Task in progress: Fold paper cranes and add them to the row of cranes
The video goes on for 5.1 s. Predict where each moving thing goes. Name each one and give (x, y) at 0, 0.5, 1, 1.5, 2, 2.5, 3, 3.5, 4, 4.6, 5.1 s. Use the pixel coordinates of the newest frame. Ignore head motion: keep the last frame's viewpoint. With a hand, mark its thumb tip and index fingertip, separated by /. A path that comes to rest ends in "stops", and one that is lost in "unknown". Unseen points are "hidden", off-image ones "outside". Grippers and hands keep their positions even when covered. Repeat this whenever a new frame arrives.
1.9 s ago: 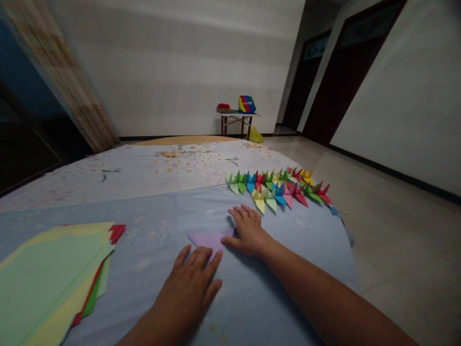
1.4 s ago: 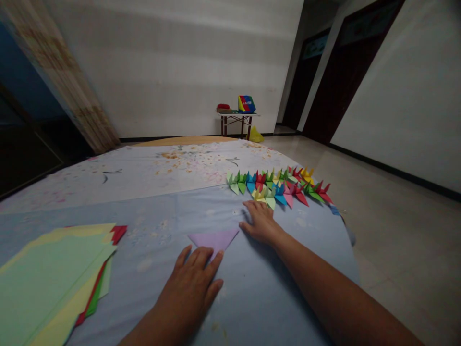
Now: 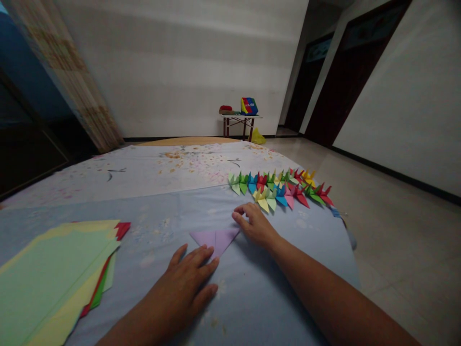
purple origami paper: (215, 240) (215, 242) (216, 239) (215, 241) (214, 243) (211, 220) (207, 227) (211, 235) (212, 234) (214, 236) (222, 240)
left hand: (212, 288)/(222, 262) (208, 274)/(212, 252) (214, 271)/(218, 256) (215, 273)/(220, 261) (208, 264)/(214, 252) (204, 234)/(201, 225) (215, 228)/(209, 229) (216, 238)/(212, 230) (217, 237)/(213, 230) (223, 246)/(221, 228) (215, 247)/(215, 224)
right hand: (233, 217)/(234, 215) (222, 245)/(226, 224) (221, 245)/(226, 224) (236, 224)/(236, 217) (227, 241)/(227, 236) (225, 227)/(227, 226) (222, 232)/(223, 235) (219, 241)/(220, 238) (220, 243)/(222, 236) (221, 243)/(213, 223) (226, 234)/(220, 235)

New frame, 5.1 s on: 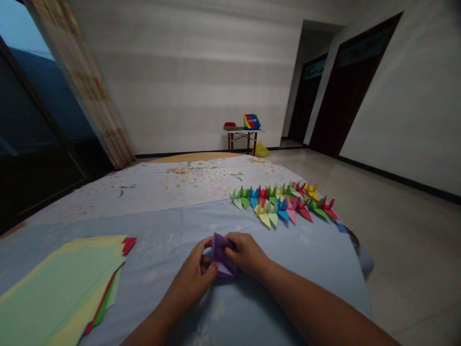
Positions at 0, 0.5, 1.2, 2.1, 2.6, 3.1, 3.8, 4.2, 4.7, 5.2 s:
purple origami paper: (223, 257) (223, 259) (225, 255) (232, 270) (233, 275) (231, 270) (234, 266) stops
left hand: (216, 264)/(216, 240) (214, 257)/(219, 243) (215, 260)/(222, 245) (218, 280)/(227, 263) (221, 292)/(228, 272) (214, 287)/(228, 267) (216, 284)/(229, 267) (225, 279)/(231, 261) (226, 279)/(234, 259) (228, 280)/(235, 261)
right hand: (227, 250)/(221, 251) (226, 252)/(223, 247) (229, 248)/(226, 239) (241, 264)/(227, 258) (242, 268)/(228, 266) (242, 268)/(228, 254) (248, 264)/(230, 251) (246, 250)/(237, 245) stops

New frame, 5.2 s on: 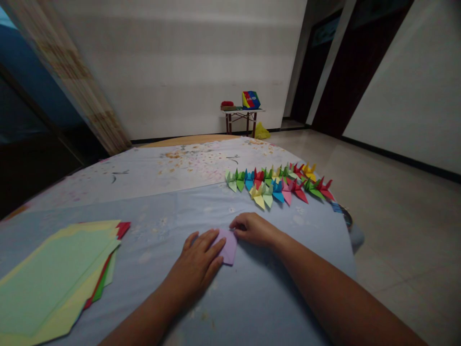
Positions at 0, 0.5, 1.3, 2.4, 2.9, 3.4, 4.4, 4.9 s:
purple origami paper: (227, 246) (227, 246) (228, 245) (222, 248) (219, 252) (216, 250) (209, 241) (211, 237)
left hand: (219, 260)/(227, 242) (221, 260)/(226, 242) (220, 261)/(227, 242) (219, 269)/(222, 245) (217, 274)/(217, 252) (212, 266)/(212, 259) (217, 277)/(217, 248) (214, 269)/(216, 247)
right hand: (236, 232)/(230, 231) (235, 235)/(226, 230) (245, 236)/(240, 237) (222, 237)/(216, 228) (220, 240)/(212, 231) (220, 240)/(211, 230) (213, 238)/(208, 228) (219, 229)/(214, 221)

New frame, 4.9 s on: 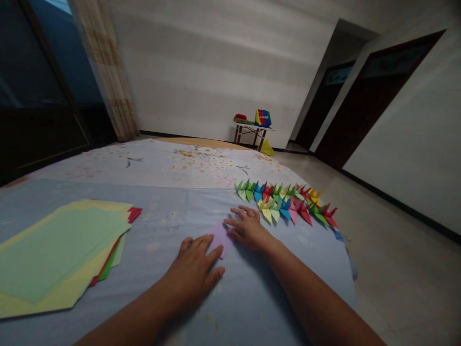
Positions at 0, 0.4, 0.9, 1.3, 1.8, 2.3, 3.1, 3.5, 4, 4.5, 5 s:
left hand: (222, 270)/(223, 249) (223, 270)/(223, 249) (220, 272)/(224, 249) (220, 270)/(224, 250) (221, 271)/(224, 251) (210, 257)/(219, 250) (210, 257)/(219, 250) (212, 259)/(220, 252) (210, 259)/(224, 251) (212, 259)/(221, 252) (214, 262)/(225, 258)
right hand: (228, 233)/(222, 223) (227, 231)/(221, 222) (238, 239)/(231, 231) (236, 239)/(229, 225) (241, 241)/(238, 240) (231, 254)/(224, 237) (235, 250)/(227, 242) (236, 251)/(228, 243) (237, 246)/(227, 242) (226, 243)/(225, 241) (223, 243)/(225, 240)

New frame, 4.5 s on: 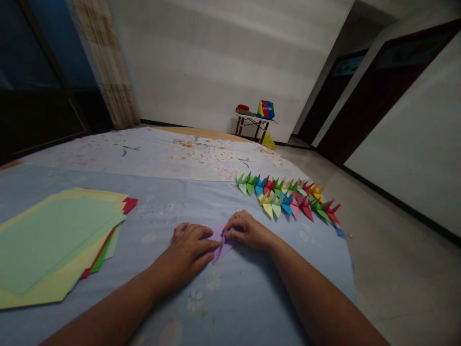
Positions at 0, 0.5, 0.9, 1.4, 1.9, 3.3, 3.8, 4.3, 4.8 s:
left hand: (211, 254)/(220, 247) (213, 258)/(224, 254) (211, 260)/(221, 259) (212, 261)/(221, 260) (212, 264)/(219, 262) (208, 264)/(220, 263) (206, 269)/(224, 260) (201, 269)/(227, 254) (204, 268)/(226, 249)

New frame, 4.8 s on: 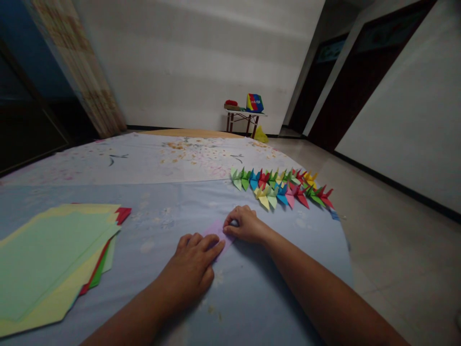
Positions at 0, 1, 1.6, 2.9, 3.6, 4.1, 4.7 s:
purple origami paper: (218, 234) (217, 236) (219, 238) (215, 235) (206, 232) stops
left hand: (206, 267)/(226, 246) (196, 276)/(223, 259) (194, 267)/(213, 259) (212, 258)/(216, 247) (198, 245)/(201, 242) (199, 240)/(202, 242) (198, 239)/(201, 240)
right hand: (224, 231)/(225, 228) (222, 231)/(228, 224) (226, 225)/(229, 223) (217, 239)/(214, 227) (218, 255)/(215, 246) (219, 254)/(215, 244) (223, 244)/(215, 244)

